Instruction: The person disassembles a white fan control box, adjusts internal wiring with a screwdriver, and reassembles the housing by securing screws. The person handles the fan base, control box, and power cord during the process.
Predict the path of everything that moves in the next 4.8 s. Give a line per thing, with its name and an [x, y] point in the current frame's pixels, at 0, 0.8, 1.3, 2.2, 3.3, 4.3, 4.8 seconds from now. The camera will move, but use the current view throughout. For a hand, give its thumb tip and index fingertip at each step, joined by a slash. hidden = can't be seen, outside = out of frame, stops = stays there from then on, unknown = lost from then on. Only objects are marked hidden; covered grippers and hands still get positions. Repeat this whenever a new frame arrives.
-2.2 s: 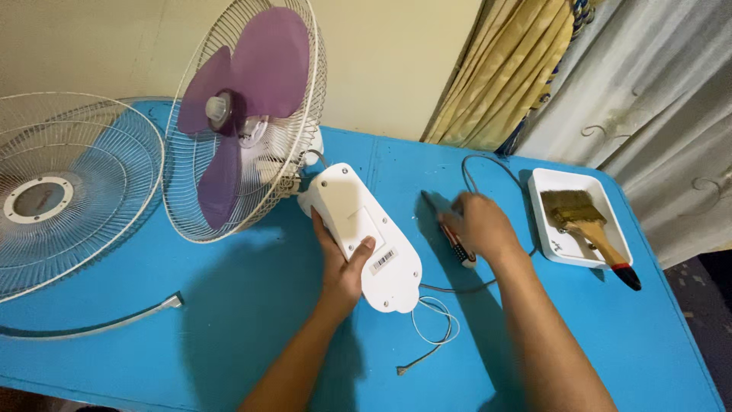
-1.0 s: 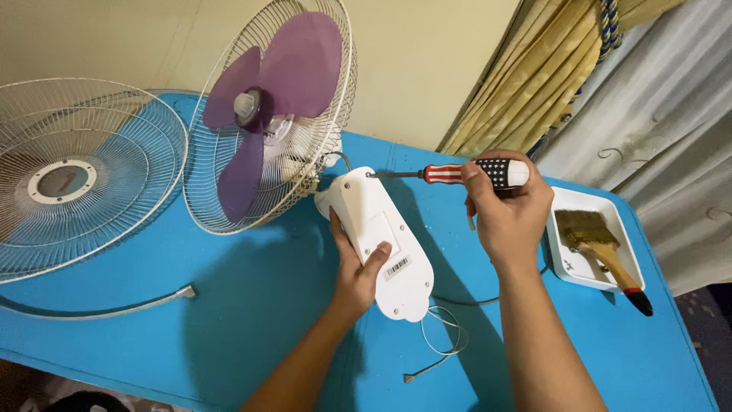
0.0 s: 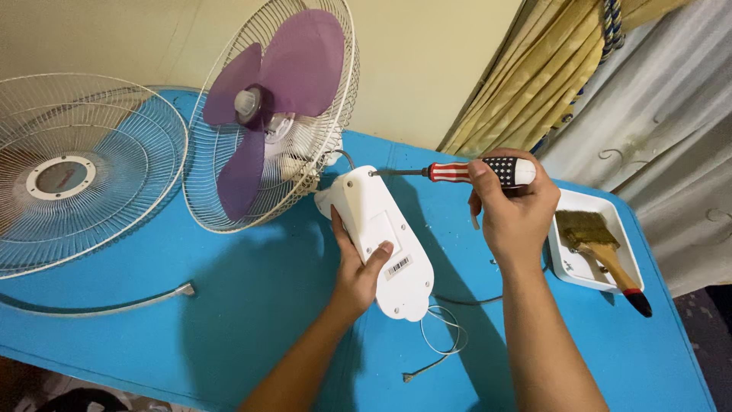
flag-patterned screwdriver: [457, 173] [436, 171] stops
right hand: [477, 164]/[482, 166] [435, 173]/[461, 153] [452, 164]/[472, 145] [444, 175]/[464, 153] [486, 156]/[496, 137] [481, 158]/[477, 154] [476, 161]/[493, 160]

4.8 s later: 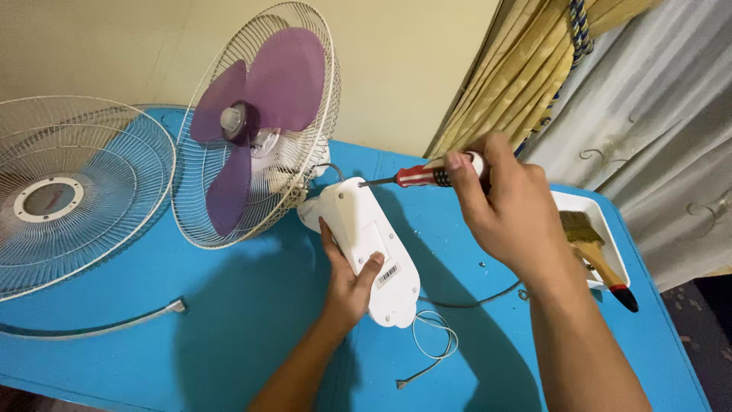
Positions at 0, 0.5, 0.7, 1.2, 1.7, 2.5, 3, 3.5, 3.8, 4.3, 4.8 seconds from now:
right hand: [458, 166]/[475, 164] [451, 159]/[480, 179] [445, 158]/[470, 143] [459, 177]/[481, 173] [457, 175]/[488, 192] [454, 190]/[469, 170] [451, 193]/[485, 196] [453, 179]/[489, 191] [454, 188]/[461, 171] [452, 201]/[472, 185] [448, 201]/[456, 179]

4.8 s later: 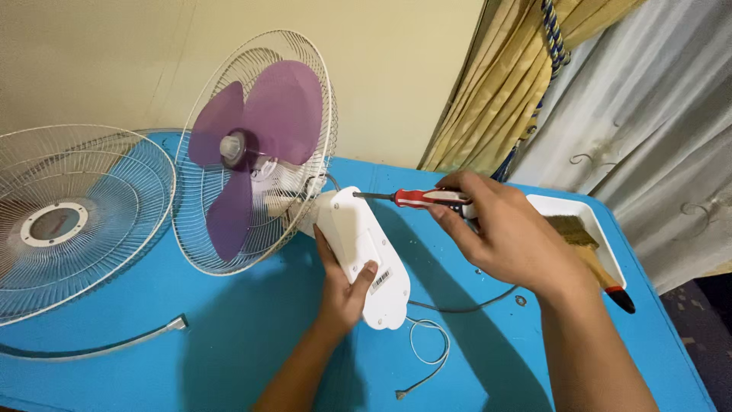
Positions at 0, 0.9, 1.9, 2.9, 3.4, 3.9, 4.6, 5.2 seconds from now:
flag-patterned screwdriver: [417, 198] [417, 193] [463, 243] [453, 268] stops
left hand: [371, 265]/[321, 223] [368, 264]/[316, 222] [367, 249]/[318, 220] [359, 239]/[309, 216] [367, 236]/[314, 213] [383, 237]/[322, 207] [376, 227]/[320, 199] [375, 230]/[323, 204]
right hand: [432, 211]/[440, 190] [426, 204]/[430, 188] [467, 264]/[476, 241] [562, 263]/[566, 255] [555, 270]/[560, 269] [475, 256]/[472, 245] [406, 299]/[406, 289] [402, 302]/[401, 296]

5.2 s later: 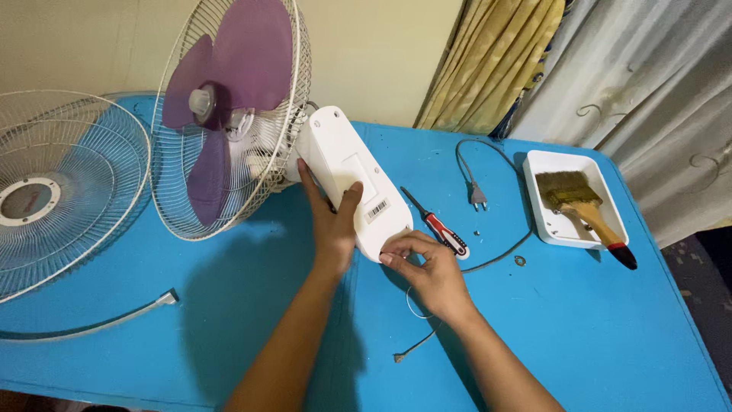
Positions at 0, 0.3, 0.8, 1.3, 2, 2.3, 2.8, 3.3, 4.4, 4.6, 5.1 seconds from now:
flag-patterned screwdriver: [438, 227] [438, 227] [438, 227] [438, 227] [439, 225] [471, 208] [485, 254] [510, 246] [472, 255] [471, 255] [469, 265]
left hand: [356, 188]/[303, 163] [359, 190]/[303, 162] [355, 191]/[312, 180] [349, 188]/[344, 180] [377, 206]/[350, 177] [371, 213]/[353, 185] stops
right hand: [385, 261]/[385, 255] [384, 260]/[387, 257] [382, 261]/[388, 259] [384, 269]/[390, 256] [437, 251]/[457, 235] [475, 214]/[485, 208] [512, 247]/[505, 241] [541, 246]/[529, 237] [500, 252]/[492, 244] [499, 251]/[490, 245] [494, 269]/[489, 257]

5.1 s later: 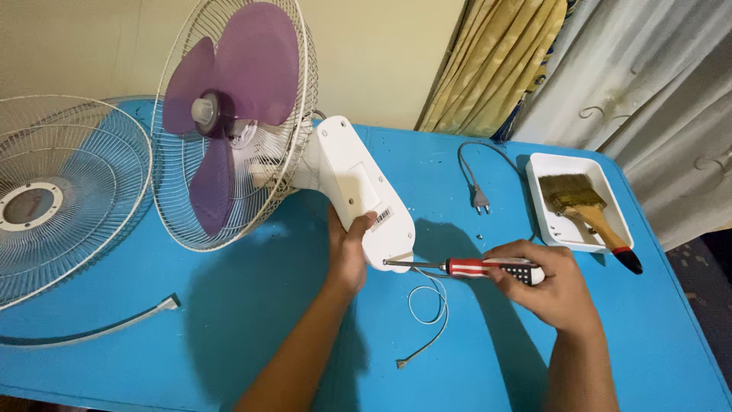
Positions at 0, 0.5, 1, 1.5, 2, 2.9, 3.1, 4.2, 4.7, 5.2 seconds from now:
flag-patterned screwdriver: [469, 268] [460, 275] [458, 282] [457, 279] [453, 278] [451, 277] [450, 275] stops
right hand: [493, 272]/[489, 260] [487, 276]/[489, 256] [511, 277]/[516, 268] [514, 272]/[517, 270] [508, 276]/[505, 267] [495, 273]/[509, 280] [495, 277]/[506, 261] [486, 267]/[500, 268] [492, 257]/[512, 269] [482, 263]/[505, 268]

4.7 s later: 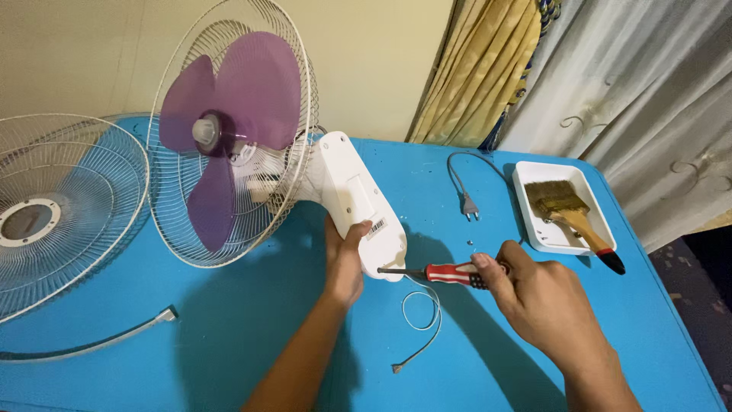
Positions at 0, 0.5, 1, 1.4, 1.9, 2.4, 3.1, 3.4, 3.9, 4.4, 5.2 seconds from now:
white fan with purple blades: [269, 179] [269, 180] [270, 179] [271, 182] [269, 176] [272, 176] [268, 173] [268, 173] [276, 186] [278, 192] [278, 186]
flag-patterned screwdriver: [446, 274] [443, 275] [445, 274] [447, 274] [449, 277] [441, 281] [440, 287] [439, 288] [494, 239] [461, 239] [460, 238]
left hand: [365, 226]/[349, 202] [367, 227]/[349, 203] [369, 227]/[350, 201] [368, 229]/[352, 204] [366, 224]/[350, 202] [368, 226]/[350, 203] [365, 232]/[345, 205] [364, 231]/[346, 202] [365, 231]/[350, 210] stops
right hand: [484, 262]/[503, 273] [475, 268]/[497, 273] [478, 268]/[496, 273] [476, 285]/[478, 265] [479, 298]/[484, 273] [460, 279]/[471, 277] [456, 311]/[455, 277] [446, 303]/[453, 277] [501, 258]/[509, 238] [463, 259]/[474, 240] [578, 228]/[570, 222]

